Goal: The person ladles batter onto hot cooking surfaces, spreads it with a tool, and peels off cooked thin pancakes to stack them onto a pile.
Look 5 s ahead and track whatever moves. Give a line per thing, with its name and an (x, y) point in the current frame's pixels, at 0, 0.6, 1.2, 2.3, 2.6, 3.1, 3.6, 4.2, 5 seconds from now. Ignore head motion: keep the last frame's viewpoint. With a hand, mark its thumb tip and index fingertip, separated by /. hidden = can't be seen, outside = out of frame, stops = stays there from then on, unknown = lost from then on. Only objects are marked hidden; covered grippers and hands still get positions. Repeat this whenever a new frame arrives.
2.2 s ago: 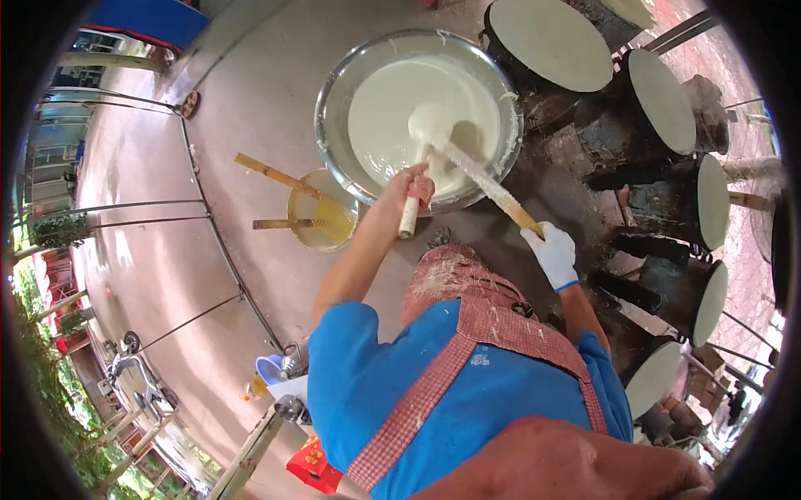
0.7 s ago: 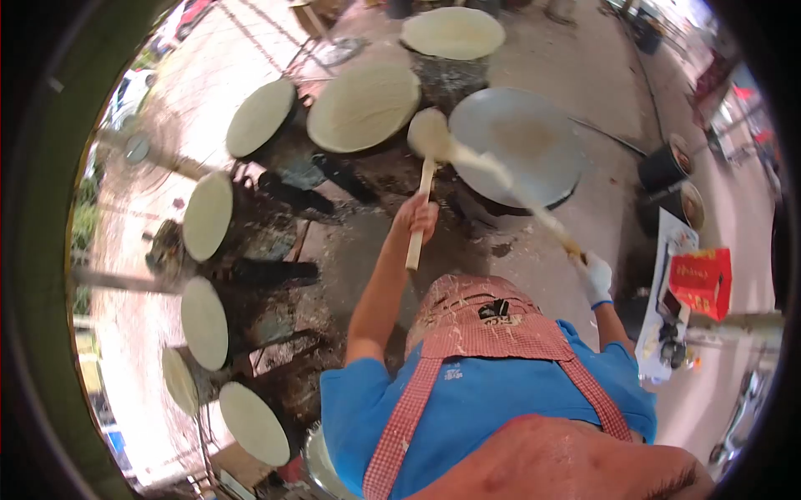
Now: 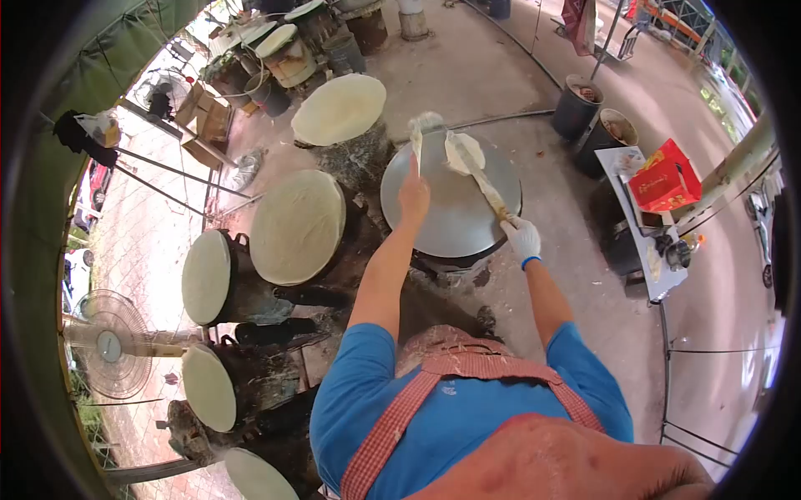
metal ladle with wooden handle: (417, 152) (380, 264) (374, 282) (388, 341) (390, 352) (394, 368) (372, 373) (371, 394) (388, 373)
long flat wooden spreader: (484, 185) (456, 197) (477, 180) (439, 168) (450, 191) (458, 186) (542, 244) (451, 266) (471, 263)
left hand: (423, 184)/(414, 157) (388, 291)/(375, 267) (387, 310)/(370, 290) (405, 356)/(393, 348) (406, 365)/(397, 360) (408, 378)/(402, 376) (381, 385)/(376, 388) (374, 408)/(373, 414) (385, 391)/(386, 405)
right hand: (507, 223)/(509, 216) (465, 226)/(465, 221) (499, 205)/(494, 205) (486, 176)/(480, 176) (495, 188)/(488, 186) (500, 185)/(490, 183) (572, 282)/(569, 281) (478, 302)/(479, 293) (504, 293)/(507, 282)

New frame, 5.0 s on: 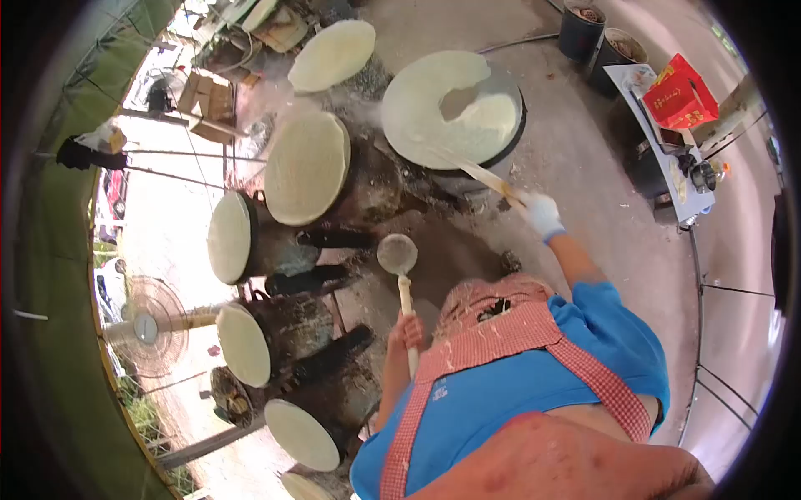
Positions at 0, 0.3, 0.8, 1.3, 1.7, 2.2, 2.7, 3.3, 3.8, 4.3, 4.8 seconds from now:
metal ladle with wooden handle: (404, 292) (418, 279) (418, 277) (396, 282) (392, 268) (421, 165) (407, 217) (367, 313) (320, 328) (309, 283) (299, 276)
long flat wooden spreader: (478, 172) (498, 124) (496, 85) (471, 134) (487, 122) (513, 155) (480, 189) (301, 239) (262, 192) (264, 185) (267, 179)
thin round pancake: (307, 167) (307, 167) (307, 167) (307, 167) (307, 167) (307, 167) (307, 167) (307, 167) (302, 173) (296, 52) (347, 61)
left hand: (403, 313)/(403, 327) (419, 301)/(415, 308) (425, 294)/(423, 304) (398, 298)/(393, 311) (391, 284)/(397, 272) (441, 170)/(429, 170) (408, 228)/(413, 225) (369, 324)/(374, 314) (326, 336)/(325, 328) (315, 292)/(313, 284) (301, 281)/(304, 273)
right hand: (517, 201)/(520, 190) (522, 153)/(525, 149) (518, 118)/(514, 119) (510, 175)/(508, 175) (524, 141)/(526, 138) (545, 195)/(544, 186) (510, 225)/(514, 208) (350, 220)/(349, 208) (276, 180)/(281, 175) (300, 15)/(309, 15) (370, 48)/(377, 49)

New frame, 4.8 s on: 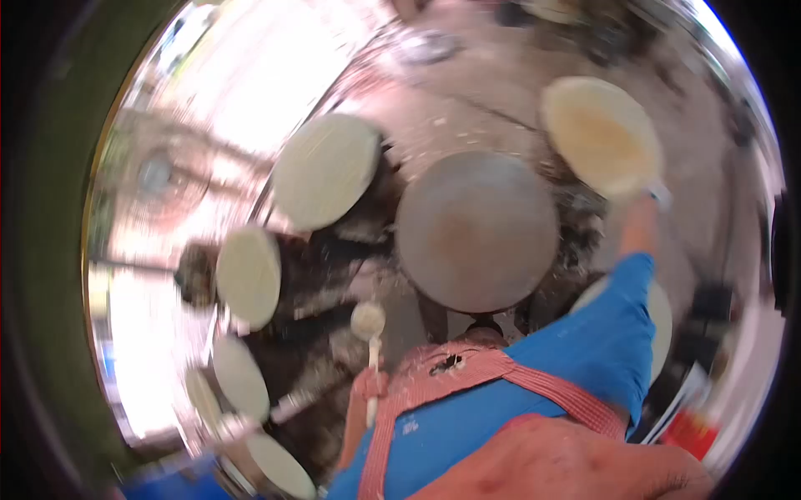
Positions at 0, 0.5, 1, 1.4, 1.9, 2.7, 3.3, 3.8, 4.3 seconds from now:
metal ladle with wooden handle: (374, 352) (341, 382) (313, 423) (311, 412) (324, 397) (354, 362) (355, 432) outside outside
long flat wooden spreader: (434, 208) (442, 198) (242, 229) (209, 247) (423, 62) (535, 129) (348, 243) outside outside
thin round pancake: (248, 276) (248, 276) (245, 282) (221, 287) (416, 184) (604, 134) hidden hidden hidden
left hand: (372, 361)/(381, 357) (346, 389)/(349, 385) (320, 432)/(318, 425) (318, 420)/(315, 416) unknown
right hand: (635, 171)/(636, 176) (421, 203)/(429, 199) (264, 264)/(269, 264) (232, 277)/(236, 278) (467, 134)/(469, 122) (575, 157)/(581, 152) (367, 247)/(373, 244) (333, 491)/(327, 485) (361, 499)/(356, 490)

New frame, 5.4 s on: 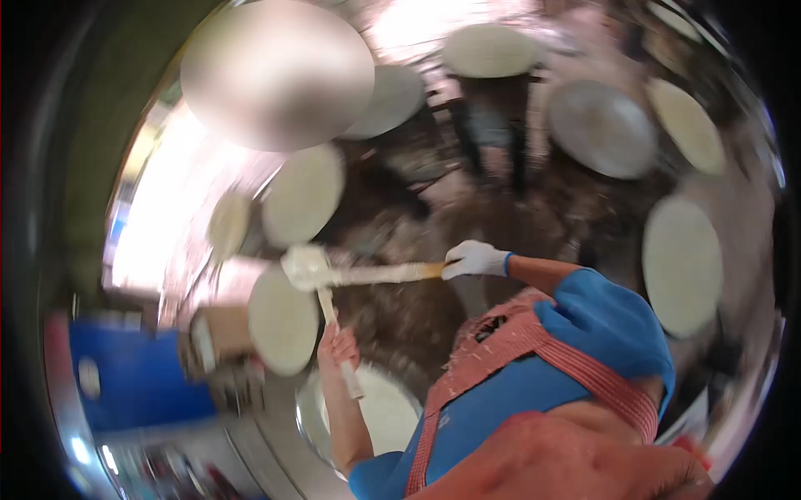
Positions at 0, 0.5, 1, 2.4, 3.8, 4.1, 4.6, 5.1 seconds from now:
metal ladle with wooden handle: (327, 306) (571, 109) (594, 86) (519, 112) (472, 163) (470, 165) (468, 143) (435, 170)
long flat wooden spreader: (386, 272) (657, 178) (655, 132) (610, 120) (594, 123) (585, 125) (598, 157) (555, 150)
left hand: (334, 326)/(337, 324) (570, 126)/(569, 119) (582, 105)/(588, 85) (506, 135)/(509, 113) (480, 181)/(466, 170) (473, 180)/(467, 175) (453, 169)/(465, 165) (425, 185)/(431, 182)
right hand: (448, 278)/(453, 274) (658, 234)/(663, 236) (639, 167)/(640, 168) (626, 149)/(623, 151) (632, 147)/(627, 149) (636, 154)/(635, 157) (650, 188)/(653, 191) (558, 192)/(563, 191)

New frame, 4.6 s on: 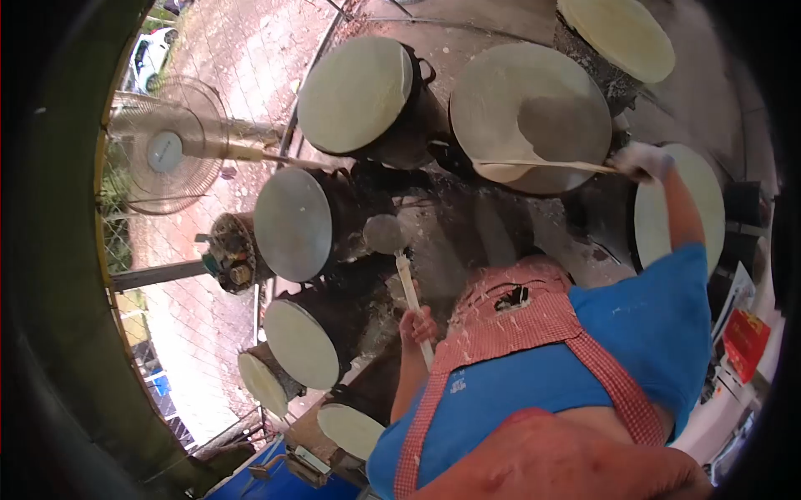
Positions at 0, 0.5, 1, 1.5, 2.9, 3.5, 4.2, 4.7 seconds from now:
metal ladle with wooden handle: (405, 276) (393, 305) (374, 326) (399, 315) (415, 306) (426, 211) (434, 234) (372, 331)
long flat wooden spreader: (548, 164) (499, 207) (544, 205) (588, 179) (546, 169) (604, 165) (501, 209) (355, 233)
left hand: (409, 317)/(418, 311) (394, 324)/(397, 319) (379, 359)/(386, 333) (396, 340)/(406, 322) (411, 319)/(405, 332) (427, 225)/(420, 237) (436, 249)/(440, 246) (377, 334)/(381, 331)
right hand: (624, 176)/(628, 177) (523, 257)/(528, 247) (550, 250)/(554, 242) (584, 225)/(587, 221) (566, 220)/(564, 213) (609, 203)/(613, 199) (541, 264)/(548, 249) (411, 247)/(414, 240)

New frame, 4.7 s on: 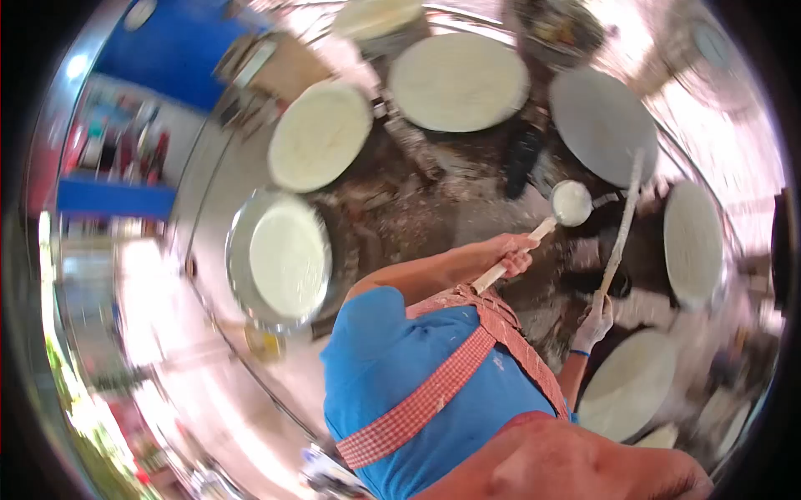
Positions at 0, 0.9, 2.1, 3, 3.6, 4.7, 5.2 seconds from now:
metal ladle with wooden handle: (538, 234) (346, 271) (338, 257) (329, 206) (302, 285) (205, 297) (282, 249)
long flat wooden spreader: (622, 235) (396, 173) (280, 33) outside (294, 232) (252, 253) (350, 221)
thin round pancake: (320, 135) (320, 135) (271, 77) (371, 13) stops
left hand: (537, 243)/(533, 243) (350, 282)/(350, 287) (343, 269)/(344, 269) (332, 217)/(338, 212) (306, 284)/(307, 281) (204, 301)/(207, 298) (277, 248)/(277, 249)
right hand: (599, 291)/(597, 289) (451, 186)/(454, 169) (290, 39)/(295, 37) (406, 9)/(420, 11) (304, 204)/(308, 194) (283, 245)/(292, 238) (398, 223)/(409, 213)

